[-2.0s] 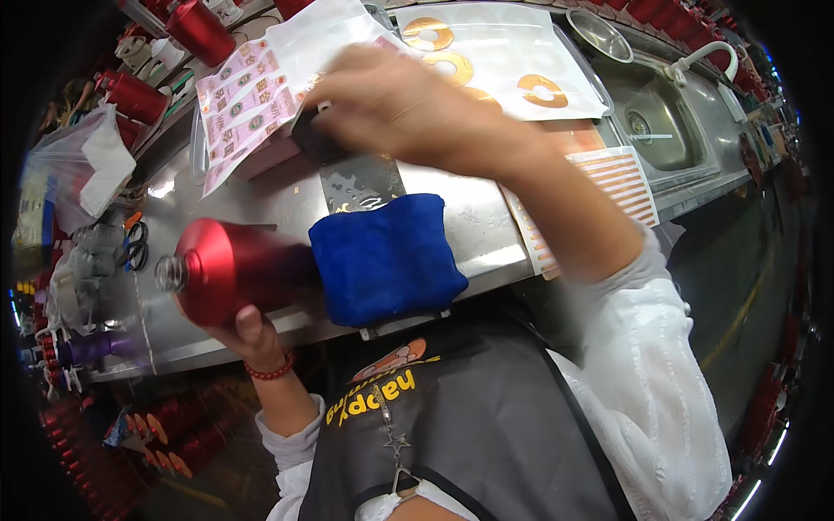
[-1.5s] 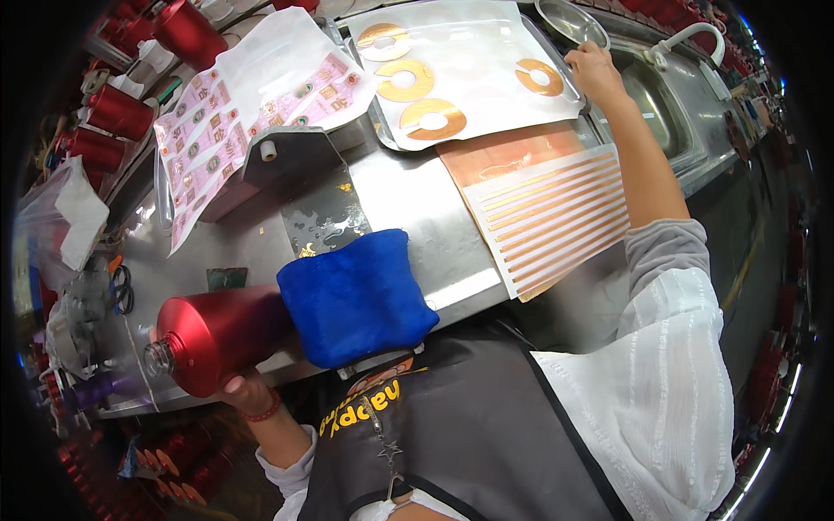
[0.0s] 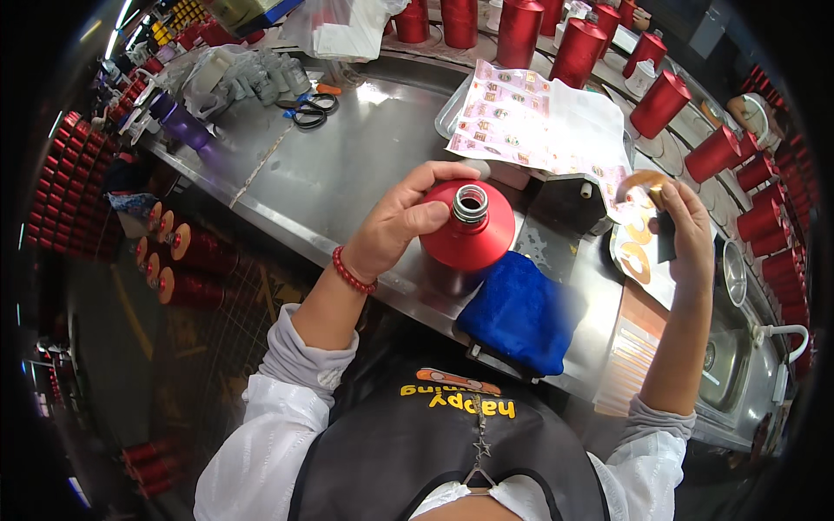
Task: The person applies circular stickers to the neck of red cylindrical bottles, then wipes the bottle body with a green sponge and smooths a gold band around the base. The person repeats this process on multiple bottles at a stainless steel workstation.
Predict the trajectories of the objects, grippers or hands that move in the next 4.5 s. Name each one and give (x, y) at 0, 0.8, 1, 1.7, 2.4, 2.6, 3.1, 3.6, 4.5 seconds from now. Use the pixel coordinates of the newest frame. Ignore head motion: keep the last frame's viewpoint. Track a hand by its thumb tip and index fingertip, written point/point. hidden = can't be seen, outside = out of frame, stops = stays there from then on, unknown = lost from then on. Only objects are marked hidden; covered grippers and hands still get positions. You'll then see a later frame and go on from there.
red cylindrical bottle: (465, 234) (446, 182) (446, 182) (446, 182) (446, 182) (454, 173) (462, 176) stops
gold ring sticker: (642, 185) (463, 193) (499, 200) (455, 211) (469, 169) (464, 171) (471, 171) stops
green squeegee with black grip: (665, 240) hidden hidden (493, 152) hidden hidden hidden (509, 211) (509, 206)
left hand: (449, 211)/(466, 170) (424, 216)/(423, 182) (394, 203)/(397, 166) (421, 196)/(412, 188) (435, 107)/(436, 108) (451, 194)/(434, 146) (446, 179)/(434, 138) (439, 171)/(439, 135) (444, 166)/(442, 132)
right hand: (664, 185)/(650, 184) (501, 212)/(502, 227) (497, 209)/(489, 195) (479, 224)/(472, 208) (491, 156)/(496, 178) (499, 155)/(498, 178) (488, 174)/(501, 175) (485, 169)/(495, 165) (481, 169)/(495, 153)

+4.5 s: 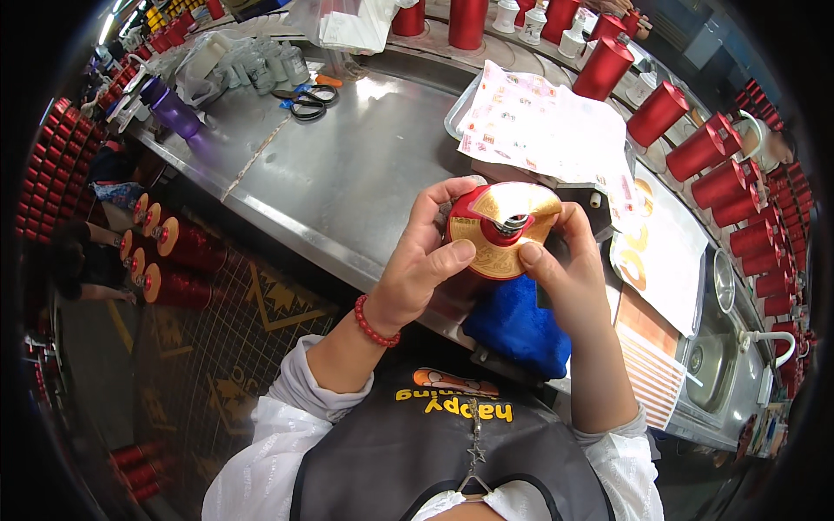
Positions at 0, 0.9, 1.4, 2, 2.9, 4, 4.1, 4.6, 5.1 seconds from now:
left hand: (472, 245)/(471, 181) (471, 230)/(477, 181) (473, 219)/(478, 180) (506, 312)/(487, 262) (487, 291)/(492, 286) (475, 266)/(448, 210) (487, 253)/(455, 202) (498, 276)/(495, 259) (498, 247)/(464, 192)
right hand: (518, 246)/(535, 216) (522, 240)/(532, 213) (525, 242)/(532, 215) (522, 249)/(536, 210) (525, 249)/(537, 230) (525, 257)/(544, 234) (520, 252)/(539, 233) (529, 246)/(542, 231) (528, 253)/(544, 237)

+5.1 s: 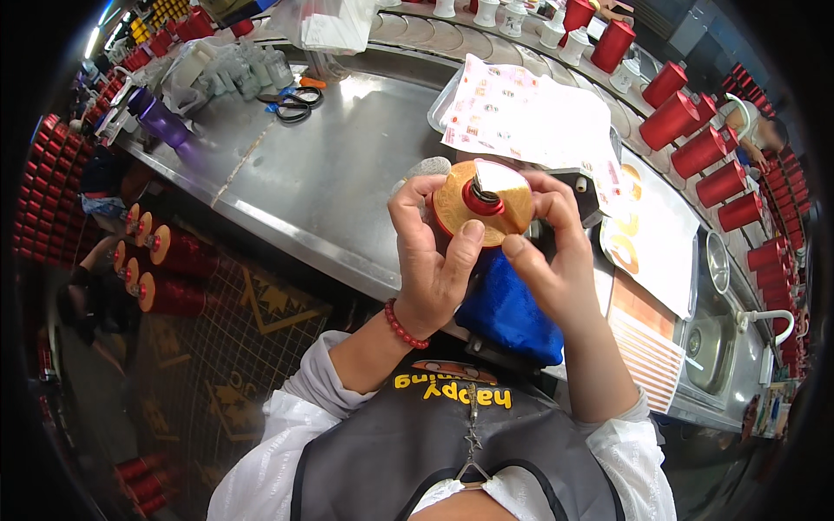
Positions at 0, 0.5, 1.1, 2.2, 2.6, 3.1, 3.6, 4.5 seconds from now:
red cylindrical bottle: (480, 218) (477, 221) (482, 216) (462, 215) (461, 214) (461, 213) (463, 213) (456, 217)
gold ring sticker: (483, 203) (486, 199) (490, 195) (465, 196) stops
green squeegee with black grip: hidden hidden (535, 260) (539, 263) (531, 224) hidden hidden hidden
left hand: (474, 227)/(439, 178) (463, 207)/(443, 154) (477, 214)/(458, 163) (423, 212)/(428, 165) (455, 219)/(441, 158) (462, 224)/(441, 156) (467, 226)/(442, 158) (420, 189)/(444, 159)
right hand: (505, 232)/(519, 216) (504, 220)/(523, 212) (515, 209)/(528, 207) (527, 206)/(510, 181) (503, 218)/(508, 179) (501, 213)/(499, 173) (497, 217)/(499, 176) (497, 211)/(488, 174)

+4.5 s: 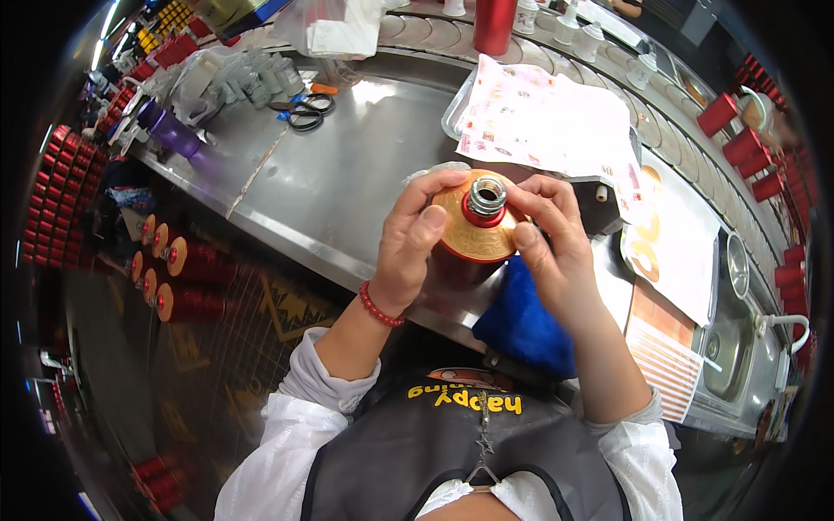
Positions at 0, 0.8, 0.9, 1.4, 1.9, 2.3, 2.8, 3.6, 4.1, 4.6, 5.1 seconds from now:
red cylindrical bottle: (472, 234) (475, 229) (479, 231) (474, 231) (478, 224) (474, 233) (475, 231) (469, 252) (471, 254) (479, 333) (482, 329)
gold ring sticker: (477, 218) (480, 214) (484, 216) (480, 219) (482, 217) (478, 225) (478, 225) (484, 230) (485, 236) (487, 331) (493, 326)
green squeegee with black grip: hidden (575, 231) (513, 230) (542, 241) (549, 172) (537, 159) (513, 172) (523, 147) (542, 161) (508, 253) (493, 245)
left hand: (433, 206)/(458, 173) (486, 274)/(427, 179) (497, 270)/(429, 178) (454, 211)/(468, 167) (480, 266)/(448, 170) (451, 256)/(449, 171) (469, 259)/(460, 175) (493, 283)/(477, 185) (504, 296)/(463, 189) (475, 380)/(488, 255) (468, 379)/(494, 262)
right hand: (514, 228)/(504, 189) (564, 237)/(566, 209) (540, 248)/(534, 228) (534, 205)/(540, 203) (533, 171)/(536, 153) (517, 151)/(518, 137) (500, 156)/(499, 132) (526, 130)/(517, 109) (540, 151)/(530, 129) (489, 248)/(481, 208) (474, 246)/(467, 206)

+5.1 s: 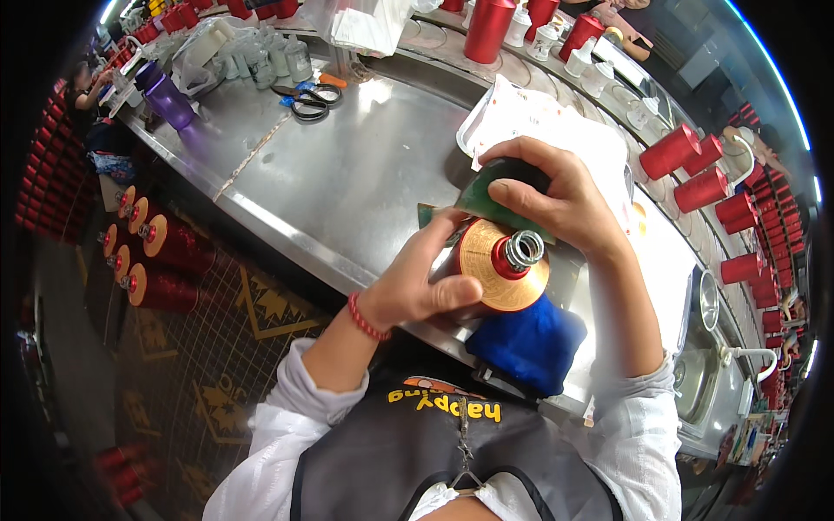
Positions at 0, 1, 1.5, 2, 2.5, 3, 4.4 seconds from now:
red cylindrical bottle: (493, 270) (494, 235) (484, 213) (494, 215) (484, 207) (498, 198) (491, 229)
gold ring sticker: (503, 266) (493, 233) (484, 211) (501, 215) (490, 203) (503, 193) (498, 228)
green squeegee with black grip: (504, 195) (530, 166) (530, 175) (476, 148) (527, 231) (492, 213) (479, 138)
left hand: (489, 304)/(497, 222) (487, 249)/(493, 192) (481, 236)/(469, 169) (493, 243)/(488, 173) (501, 253)/(464, 166) (520, 239)/(466, 175) (496, 281)/(469, 182)
right hand: (491, 192)/(483, 166) (517, 161)/(515, 148) (522, 160)/(517, 149) (467, 147)/(457, 131) (540, 233)/(549, 220) (505, 260)/(496, 236) (467, 137)/(468, 125)

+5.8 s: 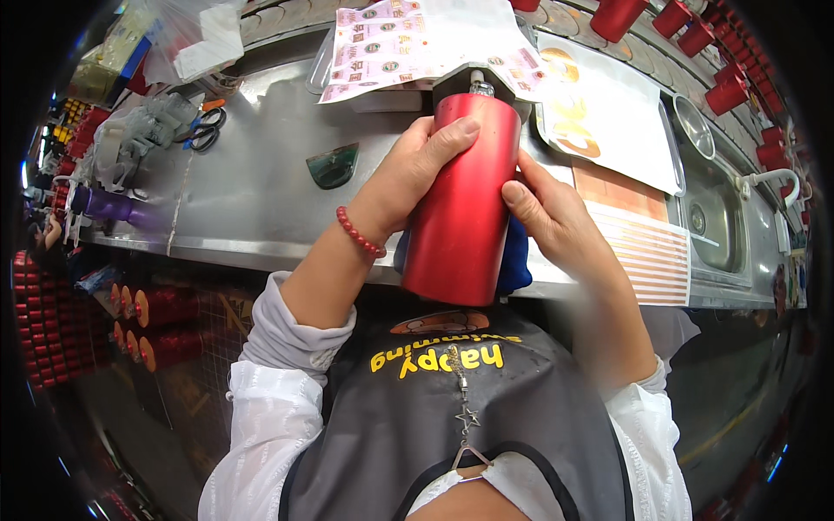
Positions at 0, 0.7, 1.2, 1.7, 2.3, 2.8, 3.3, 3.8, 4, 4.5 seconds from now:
red cylindrical bottle: (463, 195) (476, 168) stops
green squeegee with black grip: hidden hidden hidden hidden hidden hidden hidden hidden (601, 18) outside
pink printed label decal: (521, 68) (521, 68) (521, 68) (521, 68) (513, 43) (499, 15) (503, 11) (526, 30) (522, 32) (510, 54)
left hand: (467, 116)/(472, 131) (444, 130)/(437, 118) (438, 137)/(441, 124) (393, 51)/(398, 49) (448, 33)/(443, 30) (482, 14)/outside (483, 6)/outside outside outside outside/(503, 6)
right hand: (502, 180)/(498, 145) (496, 52)/(473, 49) (505, 25)/(527, 22) (515, 13)/(521, 11) (518, 16)/(525, 14) outside outside/(555, 1) (562, 4)/(571, 14) (565, 2)/(572, 12) (553, 19)/(567, 22)

